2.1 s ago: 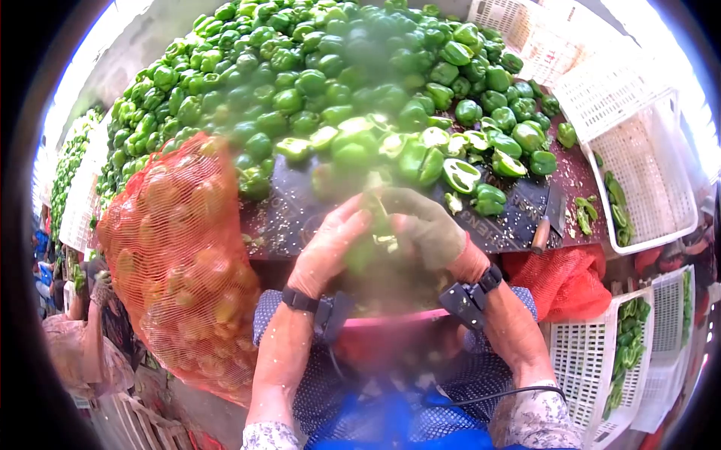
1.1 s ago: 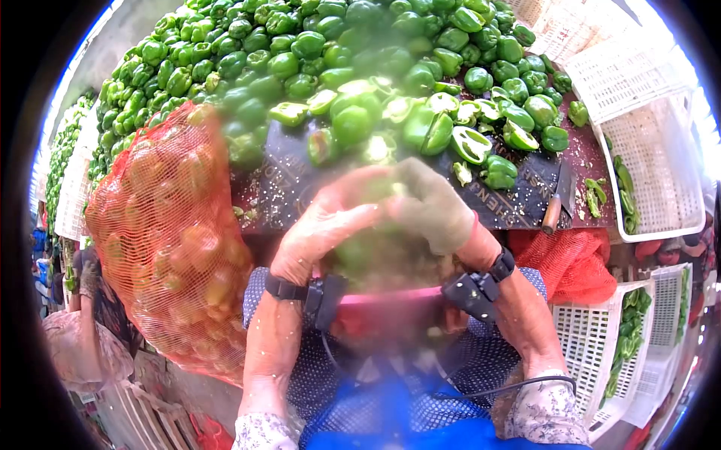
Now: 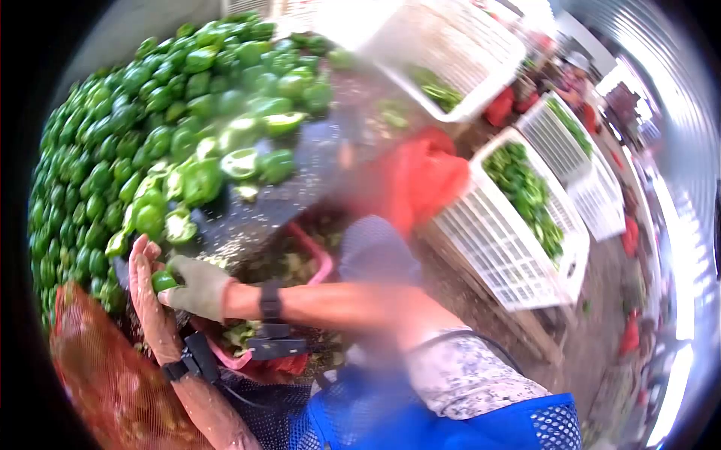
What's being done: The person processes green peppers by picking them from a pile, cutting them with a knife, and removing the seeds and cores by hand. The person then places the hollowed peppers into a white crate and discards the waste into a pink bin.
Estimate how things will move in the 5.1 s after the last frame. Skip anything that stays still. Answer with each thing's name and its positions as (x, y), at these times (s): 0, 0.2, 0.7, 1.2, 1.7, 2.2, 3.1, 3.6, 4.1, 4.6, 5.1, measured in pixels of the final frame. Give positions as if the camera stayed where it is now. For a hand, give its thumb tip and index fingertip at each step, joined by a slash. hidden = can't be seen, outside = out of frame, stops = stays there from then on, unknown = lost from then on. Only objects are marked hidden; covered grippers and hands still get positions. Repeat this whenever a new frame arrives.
green pepper half: (164, 281) (230, 215) hidden hidden hidden hidden hidden hidden hidden hidden hidden
large green pepper half: (240, 163) (240, 163) (240, 163) (227, 167) (190, 235) (197, 232) (198, 249) (169, 247) (193, 226) (494, 136) hidden
left hand: (138, 256)/(146, 238) (161, 258)/(172, 225) (157, 253)/(165, 233) (165, 233)/(177, 218) (174, 243)/(177, 219) (195, 233)/(176, 208) (190, 244)/(185, 215) (145, 241)/(153, 218) (139, 241)/(161, 214) (150, 242)/(168, 220) (162, 237)/(175, 220)
right hand: (169, 297)/(175, 275) (238, 245)/(233, 227) (467, 128)/(463, 121) (235, 167)/(237, 148) (200, 250)/(197, 239) (202, 247)/(198, 231) (193, 243)/(202, 237) (238, 272)/(227, 267) (199, 221)/(187, 221) (488, 123)/(494, 112) (265, 184)/(254, 164)

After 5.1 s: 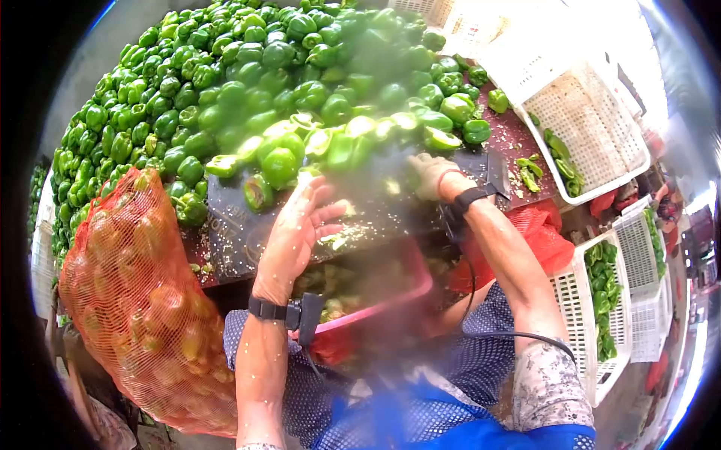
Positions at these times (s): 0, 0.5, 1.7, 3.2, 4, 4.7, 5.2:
dark green lobed pepper half: (412, 174) (342, 210) (340, 208) (362, 214) hidden hidden hidden
green pepper half with pale rim: (442, 139) (442, 139) (442, 139) (442, 139) (434, 134) (411, 149) (369, 198)
left hand: (308, 190)/(321, 180) (349, 236)/(339, 197) (330, 203)/(330, 180) (325, 194)/(345, 178) (336, 191)/(345, 182) (333, 199)/(341, 190) (360, 205)/(355, 189)
right hand: (417, 191)/(410, 166) (359, 220)/(344, 179) (340, 220)/(328, 198) (382, 206)/(369, 180) (434, 143)/(437, 140) (405, 149)/(419, 141) (371, 202)/(378, 191)

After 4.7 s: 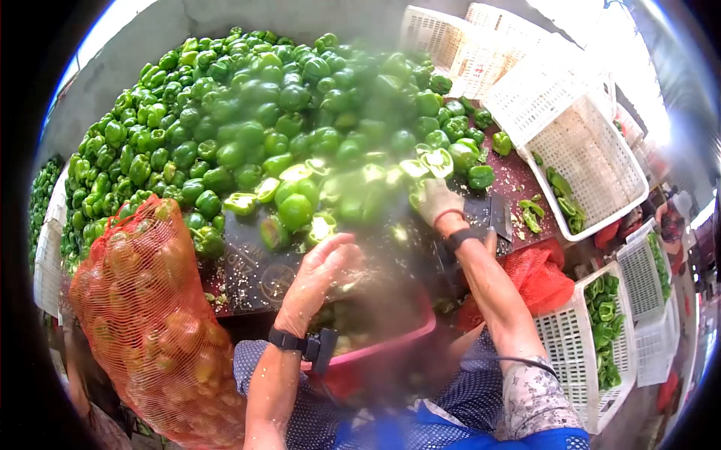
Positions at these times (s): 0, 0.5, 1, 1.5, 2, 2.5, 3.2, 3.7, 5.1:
green pepper half with pale rim: (418, 197) (379, 246) (378, 253) (372, 232) (346, 259) (327, 259) (355, 267) (334, 261) (358, 255)
left hand: (346, 248)/(353, 239) (370, 252)/(365, 236) (360, 252)/(355, 233) (361, 263)/(361, 216) (344, 263)/(346, 235) (329, 271)/(321, 231) (352, 272)/(360, 263) (346, 274)/(352, 255) (350, 259)/(355, 244)
right hand: (413, 197)/(426, 189) (380, 249)/(386, 239) (399, 242)/(395, 233) (364, 246)/(352, 232) (339, 283)/(334, 255) (384, 285)/(382, 261) (375, 270)/(371, 261) (381, 266)/(373, 246) (383, 257)/(370, 256)

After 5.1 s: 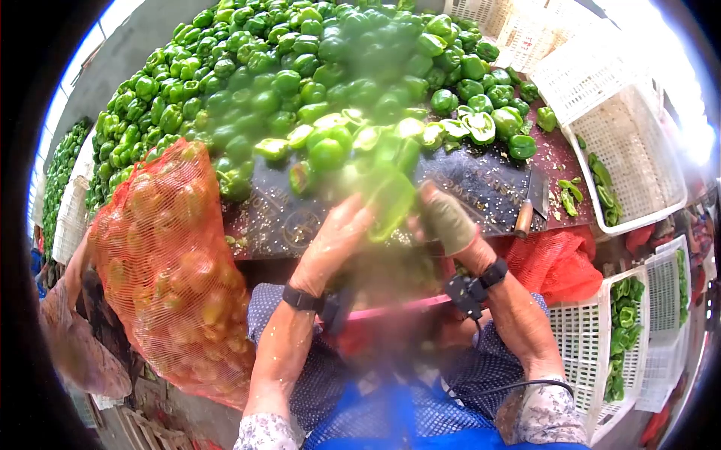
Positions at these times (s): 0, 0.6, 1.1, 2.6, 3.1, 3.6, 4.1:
green pepper half with pale rim: (385, 202) (360, 191) (636, 307) hidden hidden hidden hidden
broad green pepper half: (479, 127) (479, 127) (479, 127) (378, 201) (391, 211) (350, 195) (355, 200)
left hand: (376, 205)/(383, 192) (352, 191)/(360, 206) (382, 220)/(397, 215) (387, 205)/(392, 181) (371, 216)/(397, 189) (327, 179)/(366, 173) (362, 215)/(369, 188)
right hand: (412, 208)/(399, 207) (419, 234)/(403, 209) (635, 310)/(638, 303) (395, 219)/(389, 202) (385, 228)/(374, 219) (407, 209)/(411, 196) (411, 199)/(409, 194)

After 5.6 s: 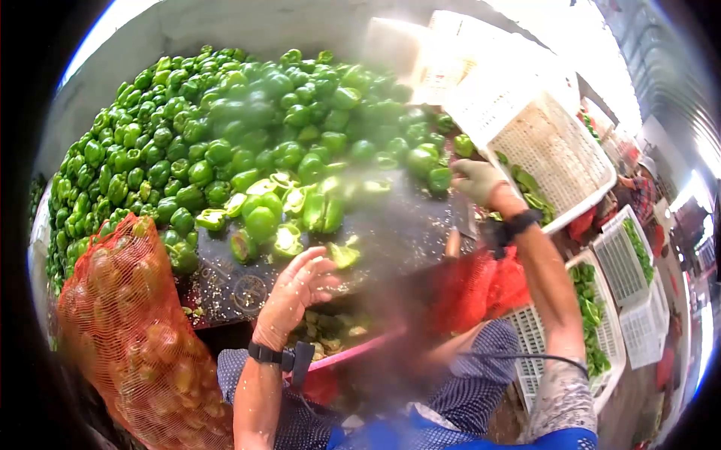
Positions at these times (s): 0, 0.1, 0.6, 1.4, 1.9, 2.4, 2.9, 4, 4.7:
small green pepper half: (377, 188) (377, 188) (362, 224) (319, 270) (287, 275) (506, 205) hidden hidden hidden
green pepper half with white core: (351, 191) (351, 191) (351, 191) (351, 191) (351, 191) (351, 191) (367, 187) (286, 267) (296, 267)
left hand: (310, 265)/(322, 250) (308, 259)/(319, 246) (302, 257)/(317, 247) (313, 260)/(322, 252) (296, 269)/(293, 247) (293, 264)/(301, 240) (298, 262)/(310, 251) (263, 248)/(286, 240) (268, 252)/(287, 241)
right hand: (455, 184)/(455, 171) (400, 186)/(402, 177) (361, 239)/(360, 226) (320, 281)/(306, 270) (329, 273)/(326, 255) (492, 222)/(494, 215) (374, 189)/(375, 176) (340, 250)/(355, 251) (350, 260)/(337, 249)

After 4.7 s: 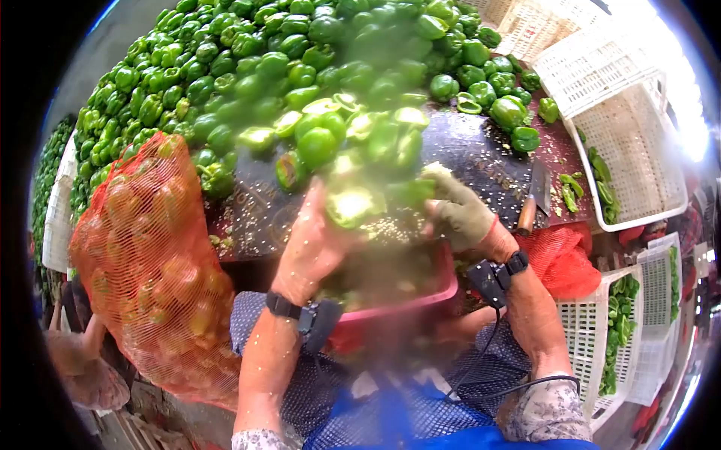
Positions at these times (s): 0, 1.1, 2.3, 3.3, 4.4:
green pepper half with white core: (354, 207) (354, 207) (317, 215) (333, 205) (351, 213)
left hand: (323, 186)/(350, 174) (356, 201)/(365, 186) (296, 183)/(323, 183) (327, 189)/(337, 176) (329, 184)/(355, 175)
right hand: (426, 211)/(411, 194) (359, 231)/(350, 197) (391, 225)/(388, 216) (335, 216)/(332, 179) (352, 219)/(344, 182)

